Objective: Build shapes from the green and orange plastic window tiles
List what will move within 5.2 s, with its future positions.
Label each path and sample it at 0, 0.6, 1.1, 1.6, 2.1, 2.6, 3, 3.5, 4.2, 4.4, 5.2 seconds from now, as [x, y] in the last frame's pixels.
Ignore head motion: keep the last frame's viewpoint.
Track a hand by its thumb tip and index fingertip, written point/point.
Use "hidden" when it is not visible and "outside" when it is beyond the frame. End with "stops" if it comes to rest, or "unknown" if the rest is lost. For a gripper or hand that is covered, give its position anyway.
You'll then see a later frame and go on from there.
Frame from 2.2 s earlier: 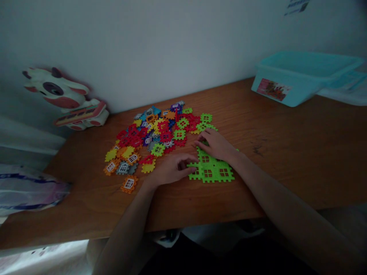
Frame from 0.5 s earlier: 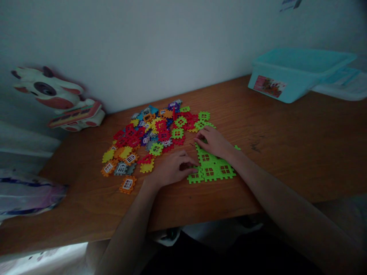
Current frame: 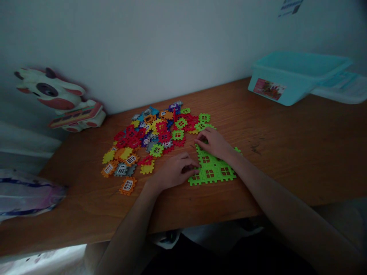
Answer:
green window tile: [196, 177] [197, 174] [181, 184] stops
green window tile: [201, 127] [202, 131] [216, 123] [209, 157] [214, 182] [218, 187] [218, 187] [227, 177] [217, 181] [215, 187] [216, 189]
left hand: [198, 171]/[199, 169] [204, 183]/[205, 167] [204, 184]/[204, 166] [192, 189]/[190, 176] [199, 190]/[192, 165] [194, 190]/[190, 167] stops
right hand: [195, 141]/[198, 141] [200, 136]/[203, 133] [211, 127]/[212, 116] [210, 156]/[210, 149] [212, 178]/[208, 174] [216, 182]/[214, 177] [220, 181]/[217, 168] [227, 172]/[230, 169] [225, 187]/[217, 184] [221, 195]/[214, 193] [219, 196]/[211, 185]

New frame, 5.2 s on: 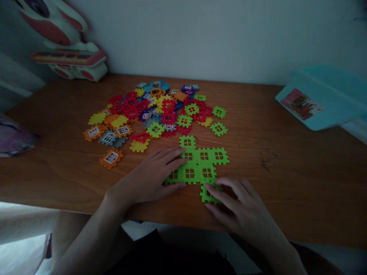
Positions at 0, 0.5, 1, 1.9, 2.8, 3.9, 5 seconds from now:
right hand: [212, 201]/[207, 187] [213, 202]/[203, 190] [212, 200]/[208, 176] [206, 204]/[212, 170] [207, 205]/[210, 178] [210, 202]/[203, 192] [211, 202]/[206, 190]

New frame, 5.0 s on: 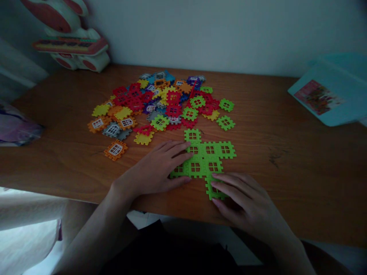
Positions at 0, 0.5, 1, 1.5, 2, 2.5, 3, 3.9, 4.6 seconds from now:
green window tile assembly: [203, 158] [203, 158] [203, 165] [205, 165] [208, 165] [207, 167] [212, 172] [209, 169] [209, 168]
green window tile: [178, 169] [180, 174] [182, 180] [183, 185] [195, 192] [202, 193] [217, 205] [219, 204] [212, 202]
green window tile: [216, 187] [216, 188] [218, 197] [226, 190] [235, 180] [235, 178] [238, 169] stops
left hand: [189, 178]/[195, 156] [189, 173]/[196, 163] [194, 181]/[201, 165] [190, 166]/[197, 159] [191, 169]/[195, 163] [189, 179]/[198, 164] [198, 177]/[202, 170] [203, 156]/[206, 143] [208, 163]/[212, 154]
right hand: [217, 196]/[212, 185] [217, 199]/[212, 190] [217, 199]/[211, 190] [229, 176]/[224, 166] [223, 177]/[224, 166] [225, 175]/[223, 165] [227, 183]/[220, 177] [219, 129]/[223, 117] [223, 130]/[227, 121]

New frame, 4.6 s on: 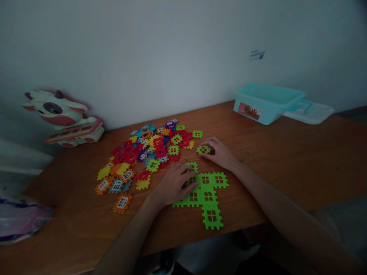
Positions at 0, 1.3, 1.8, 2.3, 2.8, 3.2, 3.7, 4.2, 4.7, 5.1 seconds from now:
green window tile assembly: [200, 189] [185, 179] [184, 181] [184, 181] [184, 181] [184, 181] [206, 178] [223, 176] stops
green window tile: [212, 218] [202, 196] [201, 198] [201, 198] [201, 198] [201, 198] [227, 182] [239, 163] stops
green window tile: [220, 180] [199, 163] [195, 164] stops
green window tile: [153, 165] [153, 165] [153, 165] [153, 165] [157, 165] [158, 163] [174, 170] [192, 179] stops
left hand: [197, 185]/[198, 176] [193, 179]/[196, 170] [193, 177]/[195, 171] [185, 172]/[190, 165] [156, 171]/[165, 158] [158, 165]/[163, 159] [170, 170]/[180, 163] [190, 183]/[196, 172] [191, 186]/[195, 176] [191, 187]/[195, 176]
right hand: [200, 153]/[200, 147] [200, 153]/[198, 154] [201, 156]/[197, 157] [199, 155]/[198, 155] [202, 156]/[198, 156] [200, 155]/[197, 152] [208, 159]/[194, 161] [205, 153]/[196, 155] stops

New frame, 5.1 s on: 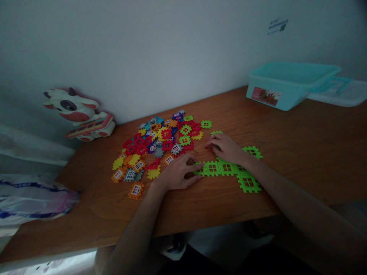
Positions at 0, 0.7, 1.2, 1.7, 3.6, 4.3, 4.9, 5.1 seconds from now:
green window tile assembly: [235, 166] [235, 166] [223, 165] [220, 162] stops
green window tile: [252, 154] [252, 154] [246, 156] hidden [240, 158] stops
green window tile: [198, 169] [198, 170] [198, 167] [197, 166] [189, 165] stops
green window tile: [206, 125] [206, 125] [206, 125] [206, 125] [206, 125] [190, 115] [207, 121] [216, 122]
green window tile: [188, 118] [188, 118] [188, 118] [188, 118] [188, 118] [187, 117] [206, 121] [214, 124]
small stack of green window tiles: hidden [185, 136] [185, 136] [186, 136] [191, 159] [196, 161] [187, 153] [185, 152]
left hand: [201, 178]/[205, 167] [204, 176]/[205, 167] [196, 169]/[203, 164] [194, 166]/[200, 162] [197, 166]/[194, 150] [200, 169]/[198, 152] [192, 157]/[186, 147] [191, 156]/[183, 146]
right hand: [213, 146]/[205, 148] [210, 146]/[205, 148] [194, 139]/[193, 135] [186, 143]/[185, 135] [204, 127]/[204, 123] [191, 118]/[191, 116] [209, 121]/[210, 123] [217, 123]/[218, 125]

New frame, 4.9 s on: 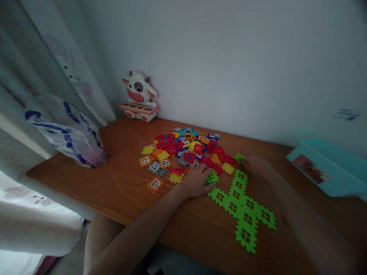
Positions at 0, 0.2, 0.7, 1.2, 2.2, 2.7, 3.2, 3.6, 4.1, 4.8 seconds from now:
green window tile: [240, 158] [249, 165] [273, 183] [279, 222] [286, 225] [294, 237] [295, 237] [283, 226] [280, 224] [282, 227]
green window tile: [239, 158] [246, 165] [260, 187] stops
small stack of green window tiles: [212, 178] [210, 175] [219, 191] [219, 194] [245, 193] [245, 204] [244, 204] [244, 204] [245, 204] [249, 206]
left hand: [216, 185]/[213, 171] [215, 182]/[211, 169] [222, 203]/[227, 185] [221, 200]/[225, 187] [245, 202]/[249, 188] [243, 212]/[247, 202] [242, 212]/[248, 201] [242, 212]/[247, 202] [244, 212]/[249, 202] [245, 214]/[254, 201]
right hand: [240, 159]/[241, 161] [249, 166]/[249, 168] [269, 184]/[267, 186] [294, 236]/[283, 218] [285, 225]/[280, 205] [288, 244]/[284, 212] [299, 249]/[285, 224] [285, 234]/[274, 222] [285, 233]/[272, 225] [275, 227]/[266, 212]

